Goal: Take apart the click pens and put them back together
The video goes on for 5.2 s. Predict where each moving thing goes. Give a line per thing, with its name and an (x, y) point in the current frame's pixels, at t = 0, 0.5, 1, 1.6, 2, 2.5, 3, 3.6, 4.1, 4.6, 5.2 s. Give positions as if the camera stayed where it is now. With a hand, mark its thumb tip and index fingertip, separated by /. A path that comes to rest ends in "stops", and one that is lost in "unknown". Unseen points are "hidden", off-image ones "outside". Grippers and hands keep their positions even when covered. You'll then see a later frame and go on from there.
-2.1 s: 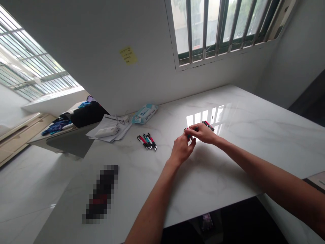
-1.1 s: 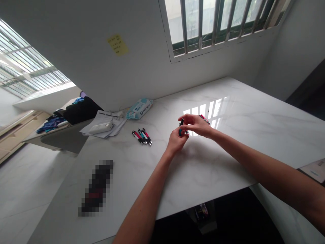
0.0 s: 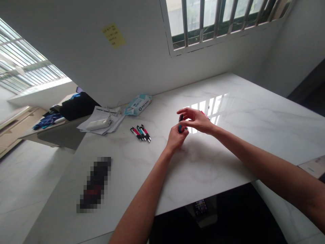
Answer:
teal click pen barrel: (180, 128) (179, 127) (182, 128) (175, 127) (174, 127) (171, 126) (173, 126) (173, 126) (173, 125) (175, 126) (167, 123)
black top section of teal pen: (181, 118) (181, 118) (185, 106) (216, 100) (212, 106) (211, 109) (212, 108) (209, 109) stops
thin ink refill: hidden hidden (182, 118) (175, 117) (174, 117) (171, 116) (174, 117) (174, 117) (172, 116) (173, 117) (183, 115)
left hand: (187, 132)/(181, 133) (187, 132)/(179, 132) (191, 132)/(181, 133) (185, 128)/(175, 131) (184, 128)/(174, 131) (181, 127)/(172, 130) (182, 127)/(173, 131) (182, 128)/(173, 131) (183, 127)/(174, 130) (187, 128)/(184, 127) (180, 120)/(179, 119)
right hand: (181, 124)/(177, 115) (181, 124)/(178, 115) (182, 114)/(184, 107) (215, 103)/(214, 99) (209, 109)/(210, 105) (209, 109)/(209, 109) (213, 110)/(211, 106) (212, 111)/(208, 108) (205, 108)/(204, 107) (173, 125)/(174, 122) (183, 117)/(183, 116)

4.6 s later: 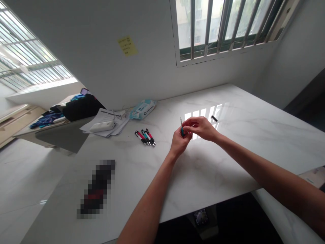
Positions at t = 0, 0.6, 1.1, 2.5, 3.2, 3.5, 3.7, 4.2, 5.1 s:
teal click pen barrel: (182, 131) (174, 128) (174, 128) (171, 128) (171, 128) (172, 128) (173, 128) (173, 128) (175, 129)
thin ink refill: (181, 123) (191, 120) (190, 123) (222, 121) stops
left hand: (194, 133)/(190, 132) (187, 126)/(186, 124) (186, 124)/(185, 122) (183, 124)/(180, 126) (184, 125)/(180, 126) (185, 125)/(181, 126) (186, 126)/(182, 127) (187, 126)/(182, 127) (189, 127)/(185, 128)
right hand: (182, 130)/(182, 128) (191, 123)/(189, 122) (189, 128)/(188, 125) (222, 120)/(220, 119) (222, 120)/(219, 117) (222, 121)/(218, 118) (221, 120)/(218, 118) (220, 119)/(217, 117) (221, 117)/(214, 115)

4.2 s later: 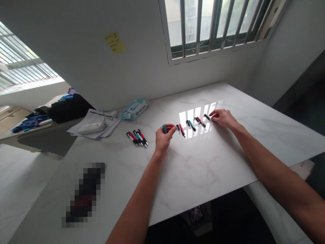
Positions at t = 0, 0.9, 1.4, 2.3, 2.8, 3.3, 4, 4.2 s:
teal click pen barrel: (165, 129) (167, 129) (170, 131) (171, 131) (173, 131) (173, 132) (184, 133) (183, 130)
left hand: (178, 126)/(174, 127) (181, 128)/(177, 129) (184, 129)/(180, 131) (182, 127)/(179, 129) (175, 126)/(175, 123) (175, 127)/(174, 123) (178, 125)/(177, 126) (178, 125)/(176, 127)
right hand: (213, 118)/(210, 116) (213, 117)/(206, 114) (197, 122)/(194, 117) (189, 128)/(187, 124) (205, 115)/(203, 111) (207, 118)/(203, 115) (191, 123)/(191, 124) (184, 135)/(187, 131)

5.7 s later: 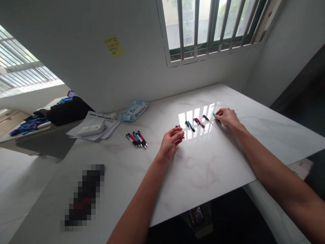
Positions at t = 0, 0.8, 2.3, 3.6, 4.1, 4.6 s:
left hand: (185, 132)/(183, 130) (184, 130)/(182, 130) (185, 130)/(184, 129) (173, 131)/(174, 130) (144, 138)/(140, 133) (143, 139)/(141, 134)
right hand: (216, 117)/(216, 116) (213, 117)/(212, 117) (194, 126)/(193, 123) (208, 116)/(205, 116) (206, 117)/(203, 117) (204, 118)/(201, 118)

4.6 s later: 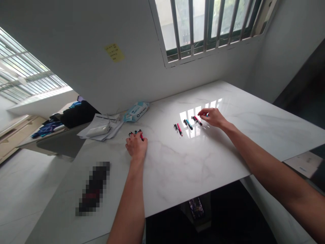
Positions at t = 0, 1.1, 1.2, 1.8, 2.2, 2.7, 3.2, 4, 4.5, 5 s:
red click pen barrel: (142, 137) (144, 139) (145, 139) (161, 126) (177, 135) (179, 135) (178, 134) (169, 141) (167, 141) (167, 135)
small silver pen tip: hidden (149, 143) (151, 141) (168, 121) hidden hidden hidden (212, 128) (216, 130) (211, 129)
black end section of red pen: hidden hidden hidden (163, 124) (183, 132) (183, 132) (182, 131) (176, 131) (173, 129) (173, 125)
left hand: (143, 138)/(141, 133) (144, 140)/(147, 138) (145, 139)/(148, 138) (162, 128)/(163, 124) (182, 136)/(183, 133) (182, 134)/(183, 132) (182, 134)/(183, 130) (176, 132)/(179, 132) (173, 132)/(175, 131) (173, 130)/(176, 129)
right hand: (201, 116)/(198, 116) (199, 116)/(197, 117) (200, 116)/(197, 117) (187, 121)/(194, 124) (180, 127)/(193, 131) (181, 128)/(191, 131) (182, 128)/(181, 127) (214, 129)/(212, 129) (219, 132)/(216, 131) (211, 128)/(211, 126)

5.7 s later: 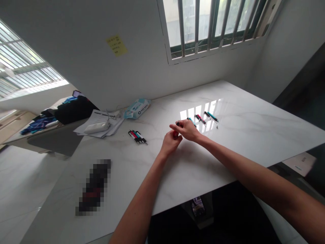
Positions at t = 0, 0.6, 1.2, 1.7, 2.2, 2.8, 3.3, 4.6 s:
black end section of red pen: (177, 125) (174, 126) (175, 126) (174, 125) (174, 125) (173, 125) (174, 125) (222, 123)
right hand: (168, 125)/(181, 132) (171, 132)/(176, 132) (171, 131)/(171, 130) (173, 131)/(169, 123) (174, 131)/(169, 124) (174, 130)/(169, 123) (174, 130)/(170, 122) (223, 125)/(223, 123)

